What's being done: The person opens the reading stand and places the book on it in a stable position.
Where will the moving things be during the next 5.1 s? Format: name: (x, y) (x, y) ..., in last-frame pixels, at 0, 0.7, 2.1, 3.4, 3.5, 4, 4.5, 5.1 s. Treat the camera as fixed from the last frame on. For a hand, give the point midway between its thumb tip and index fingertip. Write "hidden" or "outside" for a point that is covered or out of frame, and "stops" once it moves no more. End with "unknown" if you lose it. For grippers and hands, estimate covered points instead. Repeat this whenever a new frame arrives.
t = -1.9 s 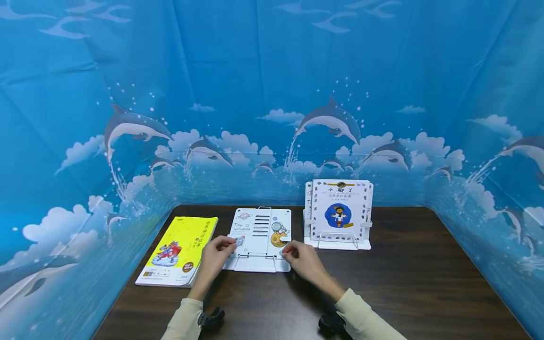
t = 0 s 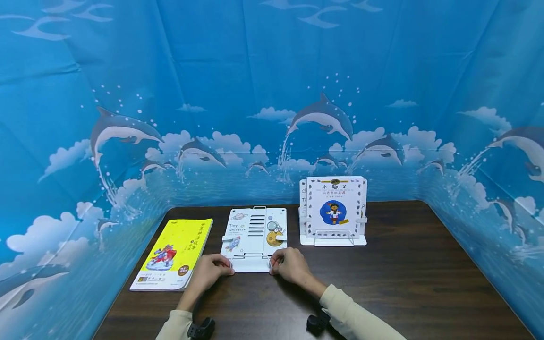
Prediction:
white folding reading stand with space cartoons: (256, 240) (255, 239) (255, 238) (250, 237) (250, 237) (243, 241) (238, 244) (233, 241)
left hand: (225, 268) (221, 254) (216, 232) (215, 218) (214, 217) (211, 211) (216, 202) (222, 193)
right hand: (265, 270) (278, 247) (280, 237) (276, 215) (276, 215) (262, 236) (230, 249) (212, 245)

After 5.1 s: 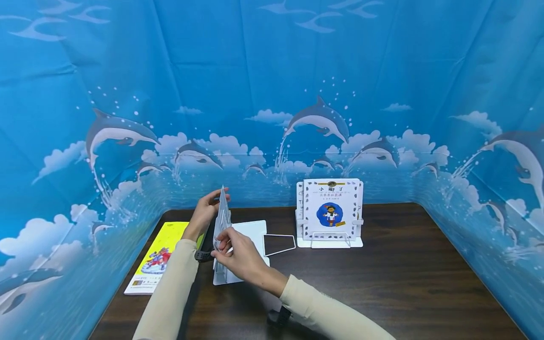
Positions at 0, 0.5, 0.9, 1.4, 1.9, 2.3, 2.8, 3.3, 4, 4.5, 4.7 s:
white folding reading stand with space cartoons: (230, 243) (229, 242) (229, 242) (228, 243) (232, 244) (235, 243) (237, 243) (243, 239) (255, 232) (260, 227) (260, 227)
left hand: (219, 195) (220, 195) (212, 212) (210, 243) (210, 242) (210, 243) (208, 243) (205, 232) (217, 210) (225, 203) (225, 202)
right hand: (209, 248) (205, 248) (207, 248) (207, 247) (233, 210) (235, 196) (239, 191) (255, 191) (273, 192) (280, 192) (285, 190)

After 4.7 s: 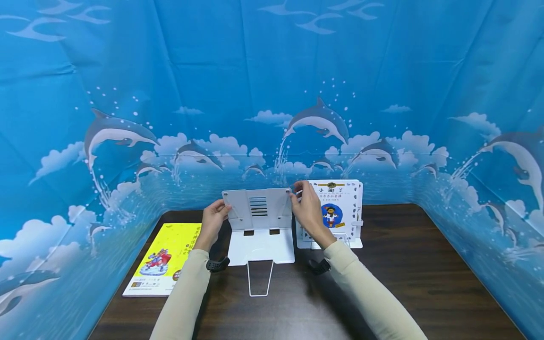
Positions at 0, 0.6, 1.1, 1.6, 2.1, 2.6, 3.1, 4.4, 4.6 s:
left hand: (224, 203) (226, 201) (226, 201) (225, 203) (225, 205) (225, 207) (224, 211) (222, 216) (221, 216)
right hand: (285, 191) (252, 293) (253, 295) (252, 281) (253, 252) (263, 249) (265, 248) (286, 223) (289, 208)

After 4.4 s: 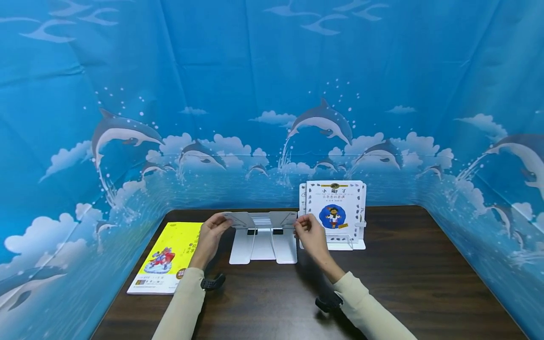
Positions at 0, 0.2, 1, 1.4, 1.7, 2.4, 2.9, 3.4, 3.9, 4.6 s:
left hand: (225, 216) (224, 215) (217, 224) (224, 239) (237, 248) (268, 253) (271, 249) (248, 224) (237, 207) (241, 210)
right hand: (288, 223) (292, 209) (280, 203) (273, 194) (269, 190) (252, 189) (250, 190) (264, 194) (273, 221) (270, 255)

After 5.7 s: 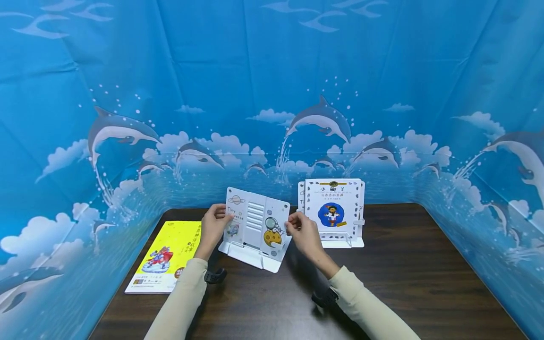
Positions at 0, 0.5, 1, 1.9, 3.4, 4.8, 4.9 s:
white folding reading stand with space cartoons: (256, 229) (258, 220) (258, 218) (257, 217) (253, 224) stops
yellow paperback book: (170, 255) (170, 255) (170, 255) (170, 255) (171, 256) (184, 255) (185, 255)
left hand: (223, 210) (223, 209) (223, 207) (219, 208) (154, 253) (162, 249) (163, 248)
right hand: (280, 224) (283, 206) (282, 201) (282, 205) (206, 262) stops

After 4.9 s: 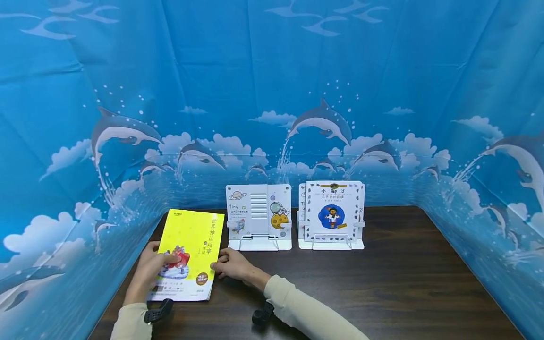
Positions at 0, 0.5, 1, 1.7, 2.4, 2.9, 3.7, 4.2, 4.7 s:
yellow paperback book: (186, 255) (196, 246) (221, 229) (252, 200) (257, 187) (256, 191) (252, 191) (257, 197) (260, 204)
left hand: (164, 248) (172, 239) (191, 223) (223, 199) (230, 186) (229, 188) (227, 189) (229, 193) (228, 199)
right hand: (206, 262) (216, 251) (242, 231) (274, 204) (278, 190) (276, 193) (273, 201) (276, 204) (278, 206)

